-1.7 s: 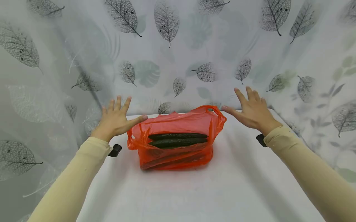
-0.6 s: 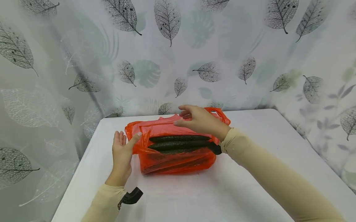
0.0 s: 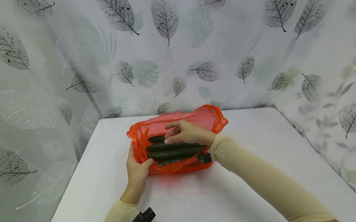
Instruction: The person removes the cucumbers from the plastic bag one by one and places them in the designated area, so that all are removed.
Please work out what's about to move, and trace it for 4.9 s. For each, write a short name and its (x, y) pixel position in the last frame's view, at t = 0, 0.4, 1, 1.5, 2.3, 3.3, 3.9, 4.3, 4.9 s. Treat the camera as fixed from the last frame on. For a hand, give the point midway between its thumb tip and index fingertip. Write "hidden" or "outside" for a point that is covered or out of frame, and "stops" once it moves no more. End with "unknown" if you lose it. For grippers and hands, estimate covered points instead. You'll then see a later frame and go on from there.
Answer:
long dark green cucumber: (176, 161) (176, 161) (176, 161) (171, 163) (175, 166) (179, 153) (178, 134) (188, 108) (225, 62)
left hand: (145, 148) (147, 152) (148, 153) (149, 153) (150, 154) (141, 151) (140, 150) (142, 151) (143, 151)
right hand: (166, 135) (165, 148) (168, 158) (172, 160) (175, 166) (181, 152) (181, 138) (192, 114) (222, 77)

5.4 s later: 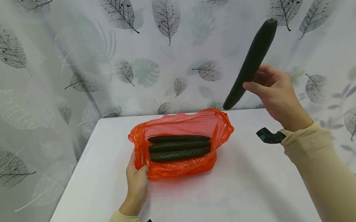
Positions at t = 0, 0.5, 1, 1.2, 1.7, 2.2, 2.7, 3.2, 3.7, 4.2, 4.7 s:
long dark green cucumber: (251, 64) (247, 98) (252, 116) (254, 124) (252, 132) (253, 134) stops
right hand: (248, 78) (252, 100) (256, 117) (255, 126) (255, 133) (255, 134) (253, 133) (244, 107) (203, 102) (176, 117) (170, 139)

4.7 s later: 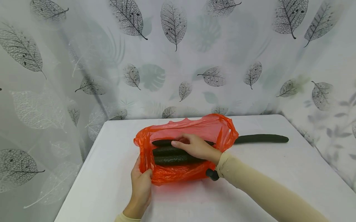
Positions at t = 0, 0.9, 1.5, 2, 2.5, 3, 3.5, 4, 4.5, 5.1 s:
red plastic bag: (183, 151) (183, 153) (182, 154) (183, 154) (183, 156) stops
long dark green cucumber: (182, 159) (181, 159) (182, 162) (184, 157) (181, 152) (178, 134) (189, 109) (211, 89) (251, 62) (256, 83)
right hand: (175, 142) (180, 159) (182, 163) (184, 159) (184, 154) (183, 140) (193, 120) (209, 103) (239, 79) (256, 95)

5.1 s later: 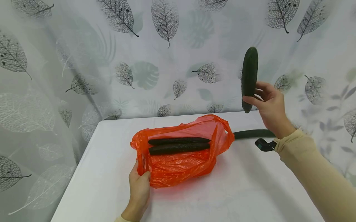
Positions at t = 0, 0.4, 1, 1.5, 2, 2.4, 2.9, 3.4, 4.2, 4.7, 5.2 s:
long dark green cucumber: (249, 79) (252, 117) (258, 141) (257, 143) (257, 143) (258, 145) stops
right hand: (249, 92) (252, 119) (258, 142) (259, 144) (259, 143) (256, 142) (249, 133) (231, 119) (188, 130) (174, 143) (175, 151)

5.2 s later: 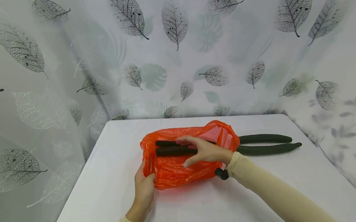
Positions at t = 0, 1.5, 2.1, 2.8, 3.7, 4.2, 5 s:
curved dark green cucumber: (183, 150) (185, 151) (186, 152) (187, 151) (189, 133) (207, 109) (238, 95)
right hand: (182, 153) (182, 151) (185, 150) (189, 150) (196, 136) (211, 116) (245, 104)

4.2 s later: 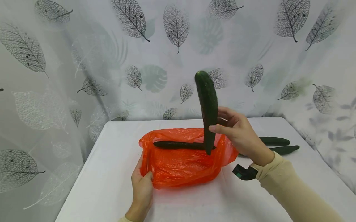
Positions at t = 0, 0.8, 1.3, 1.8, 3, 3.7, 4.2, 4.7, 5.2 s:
curved dark green cucumber: (209, 110) (243, 97) (256, 116) (264, 131) (272, 159) (271, 161) (275, 163) stops
right hand: (212, 118) (245, 106) (260, 120) (269, 136) (273, 161) (273, 162) (260, 141) (229, 131) (194, 139)

